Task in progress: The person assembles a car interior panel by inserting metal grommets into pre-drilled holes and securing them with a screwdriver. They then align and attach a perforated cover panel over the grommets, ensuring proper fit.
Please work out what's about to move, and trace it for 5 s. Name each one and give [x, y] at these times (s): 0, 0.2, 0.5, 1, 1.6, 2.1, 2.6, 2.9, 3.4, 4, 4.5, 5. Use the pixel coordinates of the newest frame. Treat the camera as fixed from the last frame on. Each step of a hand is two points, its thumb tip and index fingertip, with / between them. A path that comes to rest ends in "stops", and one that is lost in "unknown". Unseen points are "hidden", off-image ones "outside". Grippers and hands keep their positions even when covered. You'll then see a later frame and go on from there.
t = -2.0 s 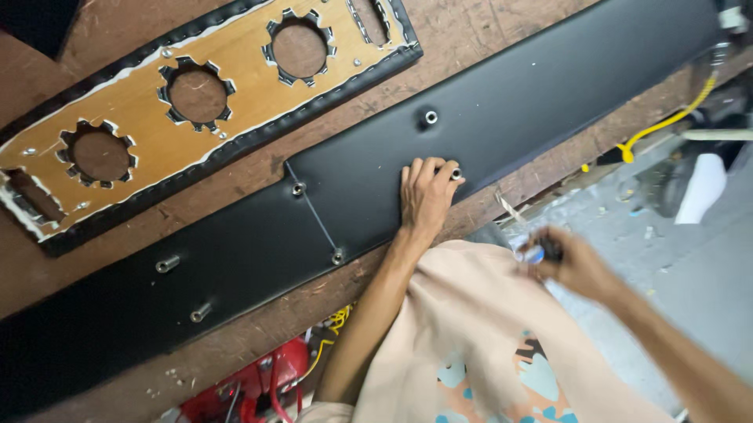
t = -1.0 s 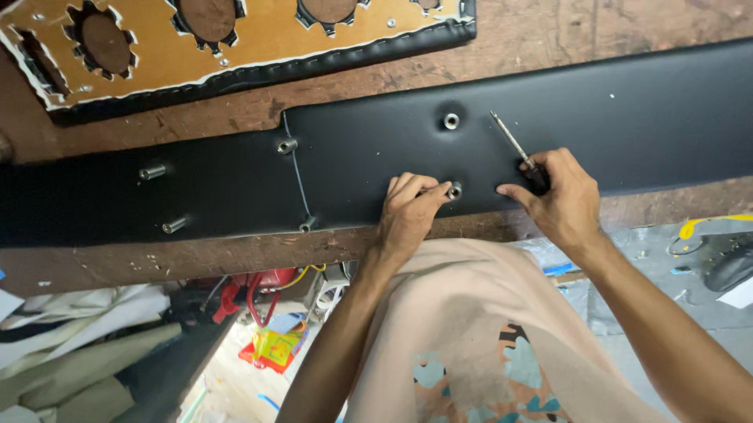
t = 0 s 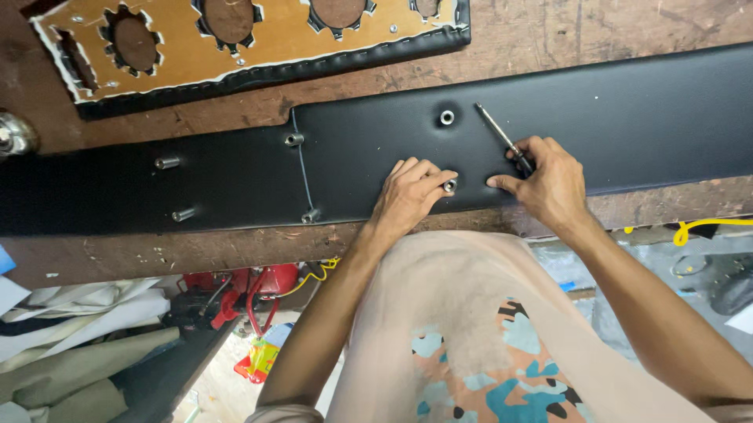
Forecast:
black-handled screwdriver: [507, 142] [508, 140] [507, 145] [516, 134] [509, 59] [511, 77] [478, 100] stops
black padded cover panel with holes: [228, 19] [228, 19] [228, 19] [228, 19] [228, 19] [228, 19] [228, 19] [228, 19] [228, 19] [262, 76] [252, 65] [238, 103]
left hand: [448, 192]/[453, 176] [450, 190]/[454, 174] [440, 189]/[446, 175] [436, 208]/[429, 188] [396, 202]/[394, 196] [397, 213]/[396, 208] [402, 214]/[400, 208] [393, 213]/[393, 206] [332, 223]/[330, 212] [260, 156]/[245, 109] [222, 116]/[235, 82] [131, 70]/[145, 46]
right hand: [489, 183]/[516, 157] [490, 180]/[517, 152] [486, 181]/[512, 151] [513, 159]/[523, 132] [529, 88]/[537, 56] [549, 86]/[550, 57] [477, 180]/[476, 161] [462, 180]/[459, 167] [473, 181]/[476, 169] [394, 249]/[398, 238] [388, 266]/[393, 254] [406, 250]/[414, 242]

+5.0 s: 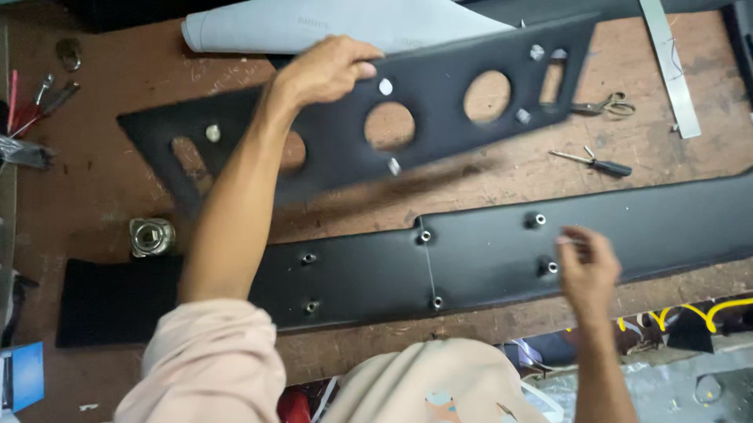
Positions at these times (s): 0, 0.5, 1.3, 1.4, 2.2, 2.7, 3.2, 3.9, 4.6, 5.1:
black padded cover panel with holes: [389, 126] [411, 222] [412, 228] [411, 226] [412, 220] [408, 211] [403, 210] [400, 213] [402, 215] [381, 221]
left hand: [375, 73]/[384, 59] [389, 173]/[401, 169] [396, 183]/[403, 176] [397, 180]/[400, 170] [425, 270]/[430, 221] [467, 246]/[471, 215] [520, 215]/[526, 209] [531, 218]/[529, 206] [509, 246]/[509, 205] [498, 248]/[496, 219]
right hand: [563, 236]/[569, 229] [593, 215]/[607, 203] [578, 234]/[575, 236] [581, 236]/[572, 233] [537, 226]/[564, 231] [528, 228]/[569, 228] [564, 219]/[552, 219] [572, 217]/[553, 218] [566, 220]/[576, 205] [571, 214]/[578, 200]

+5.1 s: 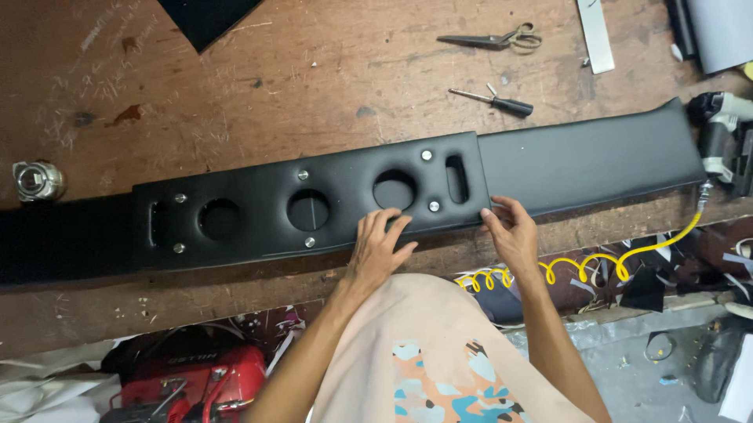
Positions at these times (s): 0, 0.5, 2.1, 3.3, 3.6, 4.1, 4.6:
black padded cover panel with holes: [308, 210] [308, 210] [308, 210] [308, 210] [308, 210] [308, 210] [295, 252]
red-handled pliers: hidden hidden outside [318, 201] [403, 237] [516, 227] [522, 230]
left hand: [412, 247]/[408, 218] [340, 223]/[335, 223] outside [209, 240]/[204, 217] [339, 254]/[344, 246] [416, 279]/[409, 243] [426, 289]/[418, 246]
right hand: [485, 212]/[493, 198] [450, 178]/[452, 173] [247, 164]/[247, 149] [301, 224]/[286, 221] [389, 244]/[376, 255] [501, 238]/[500, 241] [495, 241]/[502, 237]

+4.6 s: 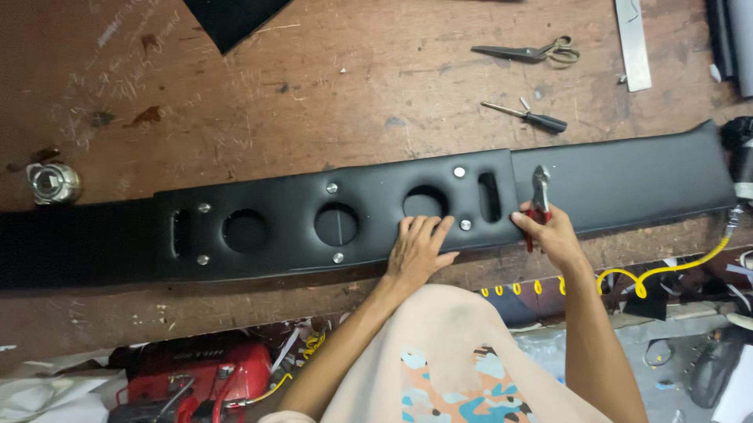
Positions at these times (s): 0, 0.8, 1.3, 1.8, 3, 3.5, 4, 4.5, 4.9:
black padded cover panel with holes: [337, 223] [319, 203] [325, 193] [324, 193] [328, 208] [318, 199] [322, 207] [326, 218] [336, 186]
left hand: [455, 256]/[449, 217] [442, 215]/[457, 184] [450, 184]/[454, 161] [452, 189]/[450, 178] [419, 250]/[423, 209] [152, 207]/[98, 225] [156, 230]/[122, 231] [457, 232]/[460, 214] [449, 212]/[453, 199]
right hand: [515, 214]/[521, 211] [533, 206]/[553, 189] [534, 210]/[553, 188] [485, 179]/[504, 162] [495, 185]/[503, 162] [477, 182]/[487, 160] [479, 180]/[489, 158] [487, 195]/[497, 176] [478, 190]/[494, 166]

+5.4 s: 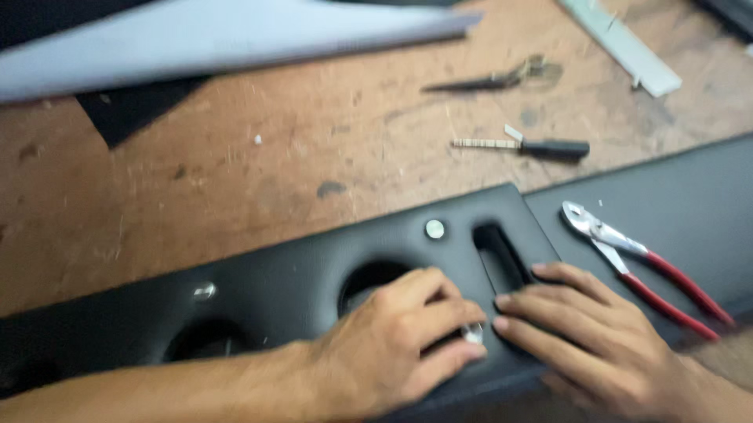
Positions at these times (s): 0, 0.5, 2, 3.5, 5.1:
black padded cover panel with holes: [212, 350] outside outside outside outside
left hand: [480, 357]/[485, 318] outside outside outside outside
right hand: [529, 360]/[509, 310] outside/[527, 414] outside outside/[505, 395] [538, 408]/[515, 388]

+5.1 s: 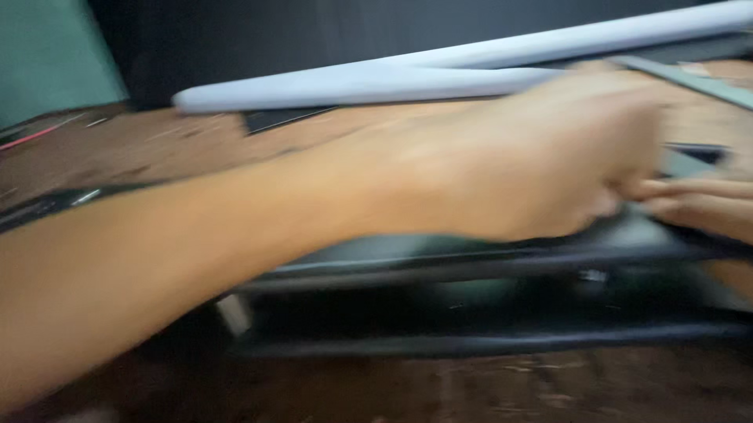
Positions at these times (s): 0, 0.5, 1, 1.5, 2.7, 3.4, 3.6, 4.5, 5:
black-handled screwdriver: [650, 148] [650, 148] [650, 148] [650, 148] [650, 148] [650, 148] [650, 148] outside [687, 126]
black padded cover panel with holes: [259, 247] [342, 162] [347, 173] [384, 177] [360, 171] [371, 161] stops
left hand: [639, 195]/[616, 194] [516, 186]/[620, 104] [527, 175]/[580, 119] [648, 256]/[581, 227] [701, 251]/[574, 248] [659, 297]/[622, 252] [635, 320]/[607, 279] [645, 260]/[624, 233] [668, 260]/[645, 240]
right hand: [683, 261]/[656, 203] [703, 146]/[685, 92] [674, 169]/[649, 115] [662, 174]/[649, 120] [664, 184]/[635, 114] outside outside outside [690, 39]/[703, 87]

